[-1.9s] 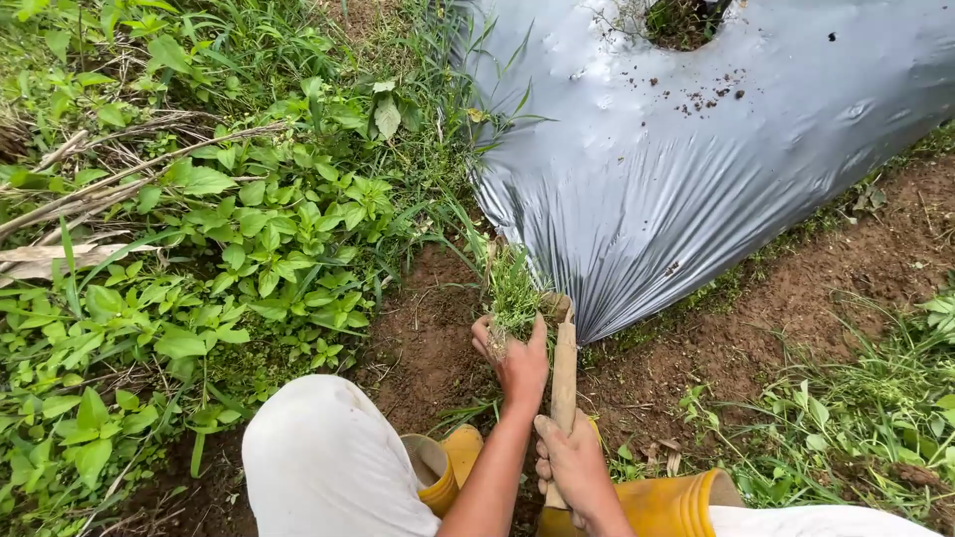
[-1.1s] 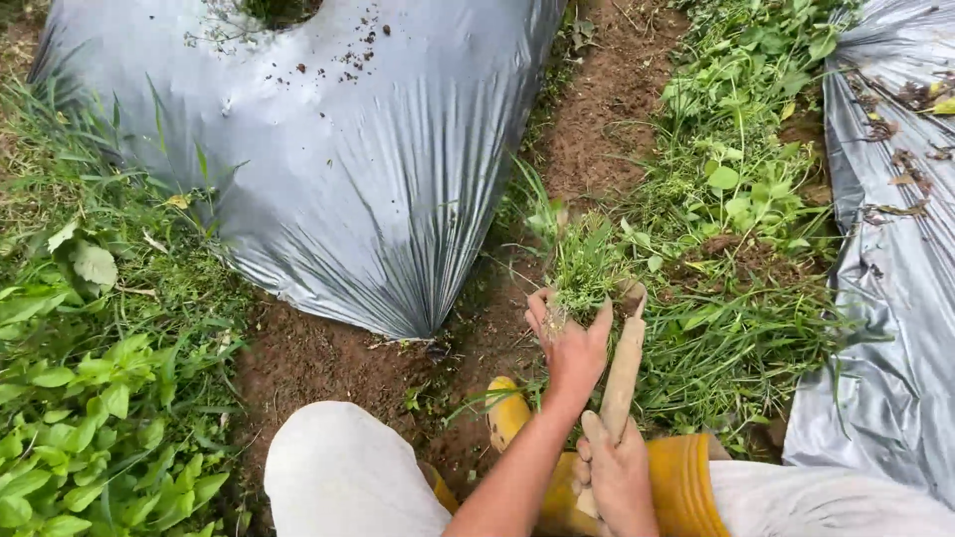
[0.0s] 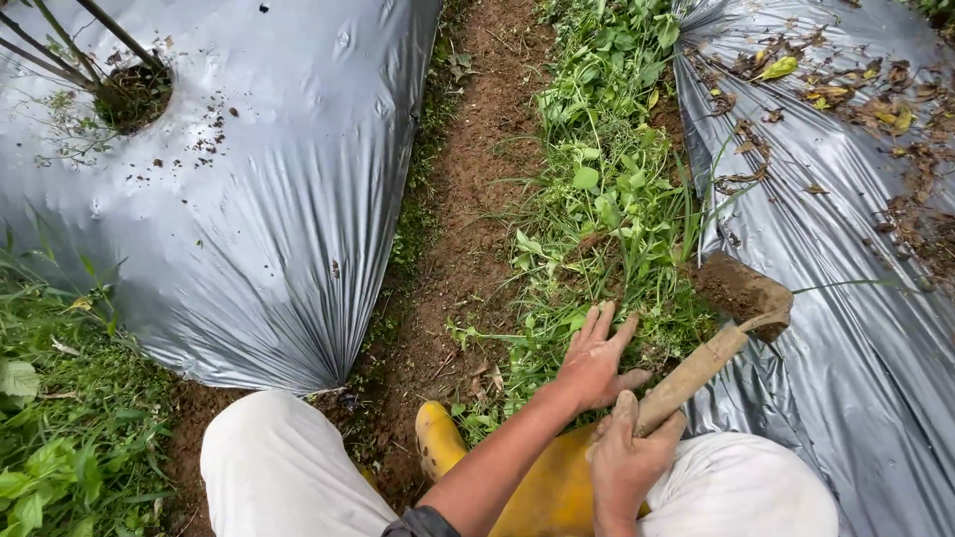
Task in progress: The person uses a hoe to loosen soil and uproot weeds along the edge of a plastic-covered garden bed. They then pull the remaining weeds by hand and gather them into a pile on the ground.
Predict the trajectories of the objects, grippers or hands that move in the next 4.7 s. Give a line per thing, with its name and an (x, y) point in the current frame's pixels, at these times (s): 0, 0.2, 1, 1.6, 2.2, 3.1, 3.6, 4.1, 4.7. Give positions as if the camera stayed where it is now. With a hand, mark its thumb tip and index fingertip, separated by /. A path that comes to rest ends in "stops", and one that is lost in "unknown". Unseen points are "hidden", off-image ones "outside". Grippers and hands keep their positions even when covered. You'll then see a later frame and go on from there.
small hand hoe with wooden handle: (701, 364) (688, 357) (376, 352) (44, 328) outside (49, 342) (111, 288) (118, 289) (77, 359)
left hand: (648, 377)/(633, 315) (599, 372)/(590, 336) (320, 382)/(315, 338) (115, 365)/(123, 346) (127, 384)/(147, 367) (139, 405)/(130, 389) (110, 362)/(95, 314) (126, 376)/(132, 375) (132, 392)/(139, 386)
right hand: (627, 398)/(645, 405) (611, 397)/(633, 406) (377, 438)/(396, 433) (87, 397)/(133, 367) (24, 409)/(83, 385) (74, 398)/(117, 372) (140, 337)/(161, 318) (142, 338)/(168, 315) (111, 393)/(141, 368)

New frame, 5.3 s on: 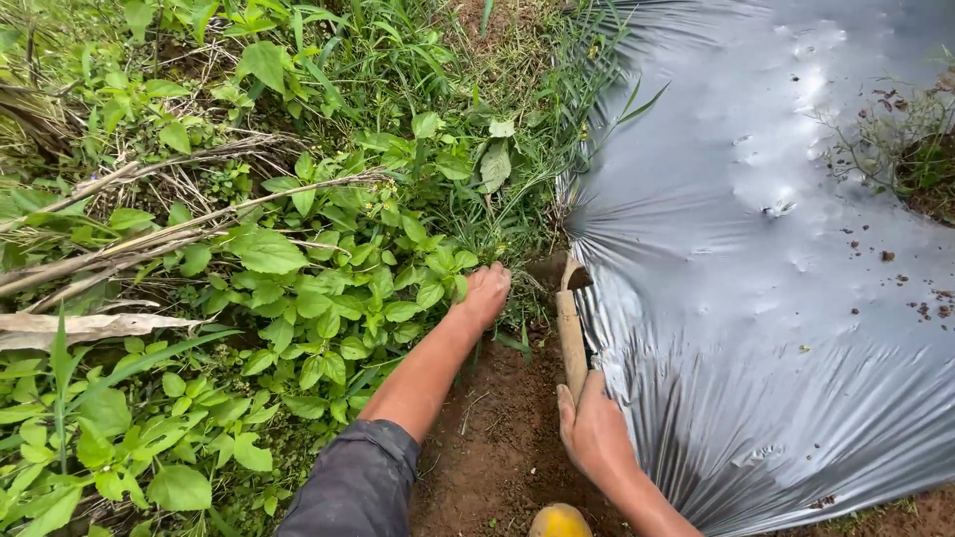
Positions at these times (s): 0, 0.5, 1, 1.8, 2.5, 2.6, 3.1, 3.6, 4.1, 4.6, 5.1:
small hand hoe with wooden handle: (569, 321) (560, 264) (559, 297) (553, 290) (555, 289) (557, 296) (558, 293) (565, 269) (550, 317) (596, 298) (567, 289)
small tangle of loose grass and weeds: (519, 303) (519, 303) (519, 303) (501, 308) (500, 305) (502, 308) (499, 311) (507, 302) (504, 309) (524, 310) (517, 301)
left hand: (457, 295)/(478, 274) (467, 290)/(481, 280) (460, 296)/(475, 296) (481, 330)/(486, 330) (480, 330)/(484, 329) (479, 334)/(483, 330) (473, 337)/(477, 329) (481, 327)/(478, 325) (470, 304)/(489, 299) (516, 335)/(524, 272) (507, 308)/(507, 308)
right hand: (562, 391)/(574, 398) (546, 324)/(570, 326) (547, 362)/(565, 364) (543, 351)/(556, 357) (543, 351)/(562, 359) (535, 362)/(555, 369) (541, 356)/(561, 365) (545, 325)/(555, 336) (536, 374)/(547, 386) (574, 365)/(589, 369) (551, 349)/(571, 348)

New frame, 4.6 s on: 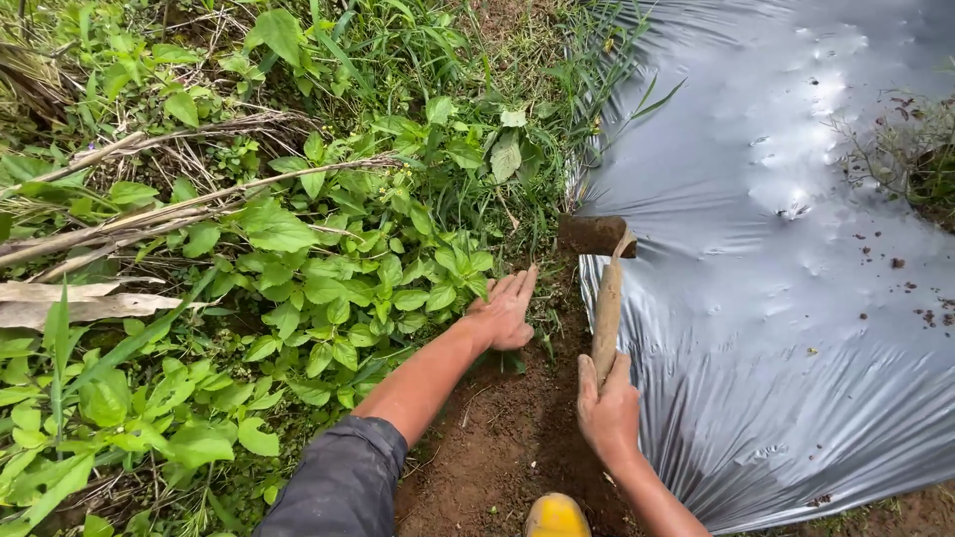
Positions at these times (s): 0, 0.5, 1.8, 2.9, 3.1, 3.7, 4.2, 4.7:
small hand hoe with wooden handle: (609, 295) (580, 286) (593, 271) (567, 322) (586, 298) (568, 329) (579, 336) (607, 323)
small tangle of loose grass and weeds: (534, 306) (525, 297) (526, 305) (517, 315) (516, 318) (502, 321) (496, 324) (531, 339)
left hand: (526, 330)/(535, 267) (515, 304)/(514, 303) (505, 308)/(502, 314) (474, 304)/(488, 286) (467, 308)/(463, 291) (451, 319)/(466, 305) (455, 337)/(467, 321) (511, 324)/(547, 281)
right hand: (585, 362)/(599, 367) (562, 345)/(582, 346) (567, 340)/(586, 345) (559, 380)/(570, 389) (572, 371)/(582, 370) (562, 398)/(575, 409) (567, 404)/(578, 415) (587, 398)/(603, 397)

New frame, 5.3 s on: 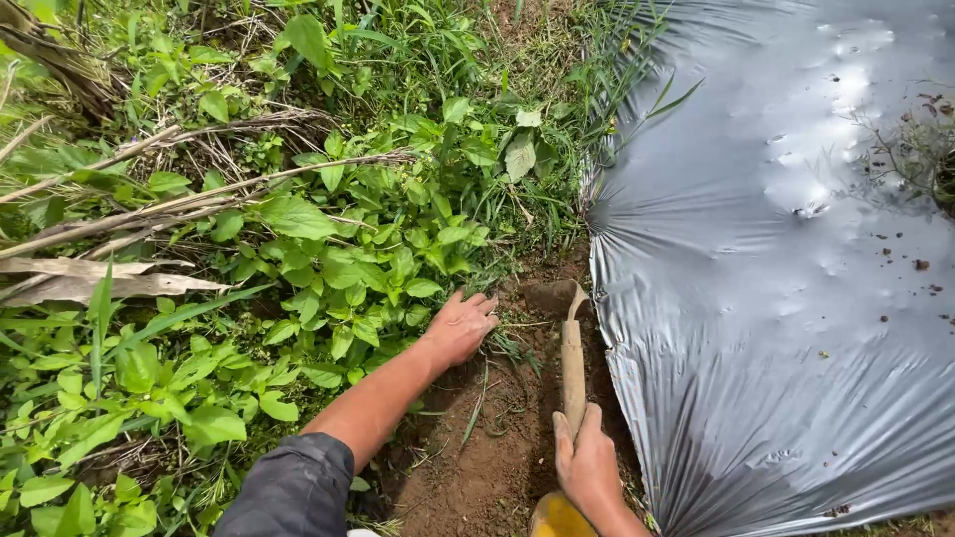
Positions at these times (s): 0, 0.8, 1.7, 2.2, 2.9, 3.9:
small hand hoe with wooden handle: (571, 352) (554, 369) (537, 294) (541, 286) (516, 304) (537, 296)
small tangle of loose grass and weeds: (504, 331) (481, 331) (483, 332) (482, 335) (488, 328) (489, 312)
left hand: (468, 328)/(497, 318) (440, 304)/(470, 295) (454, 306)/(474, 295) (458, 326)/(479, 320) (489, 314)/(498, 300) (463, 317)/(467, 305)
right hand: (559, 413)/(571, 420) (540, 425)/(542, 430) (531, 325)/(536, 341) (529, 318)/(531, 337) (515, 341)/(514, 354) (531, 328)/(536, 349)

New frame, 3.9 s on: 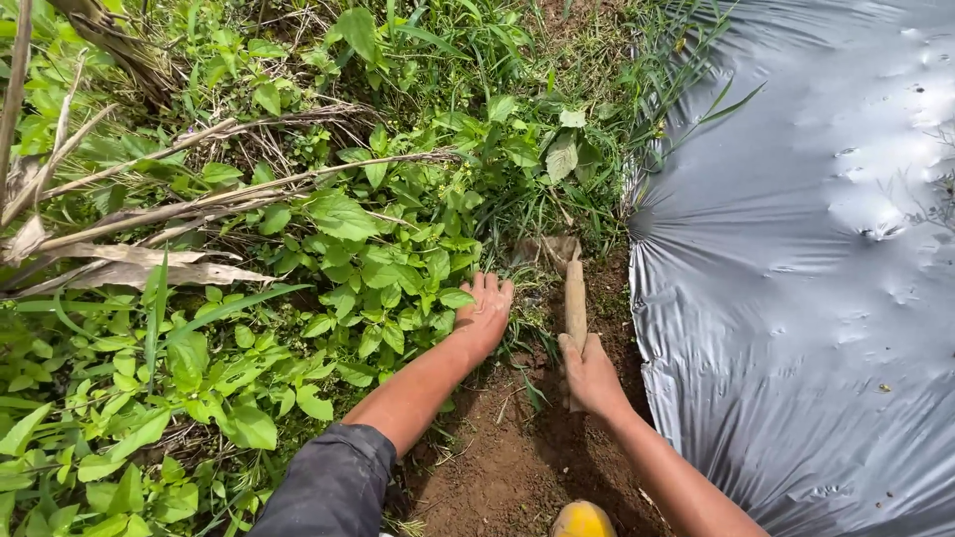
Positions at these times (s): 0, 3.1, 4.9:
small hand hoe with wooden handle: (575, 298) (577, 324) (548, 359)
small tangle of loose grass and weeds: (522, 310) (503, 369) (494, 388)
left hand: (495, 314)/(500, 303) (470, 396)/(485, 361) (439, 416)/(452, 402)
right hand: (567, 331)/(571, 353) (556, 369)/(555, 382) (543, 415)/(547, 417)

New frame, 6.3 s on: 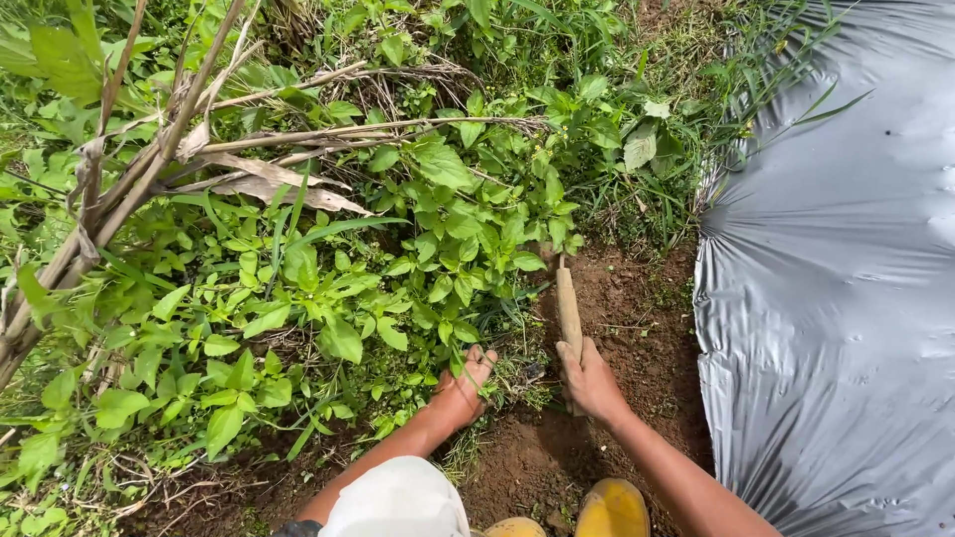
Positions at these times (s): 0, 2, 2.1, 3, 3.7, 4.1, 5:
small hand hoe with wooden handle: (569, 306) (568, 344) (582, 332) (552, 418) (573, 362) (547, 401) (559, 335)
small tangle of loose grass and weeds: (515, 373) (521, 400) (520, 404) (515, 418) (522, 415) (511, 417) (494, 437)
left hand: (468, 415)/(481, 367) (460, 393)/(487, 368) (468, 413)/(497, 375) (473, 421)/(513, 382) (463, 428)/(503, 380) (463, 426)/(501, 384) (454, 436)/(474, 399)
right hand: (564, 344)/(566, 360) (571, 391)/(574, 395) (571, 380)/(573, 387) (557, 482)/(564, 472) (571, 410)/(573, 422) (551, 464)/(564, 466) (548, 385)/(552, 392)

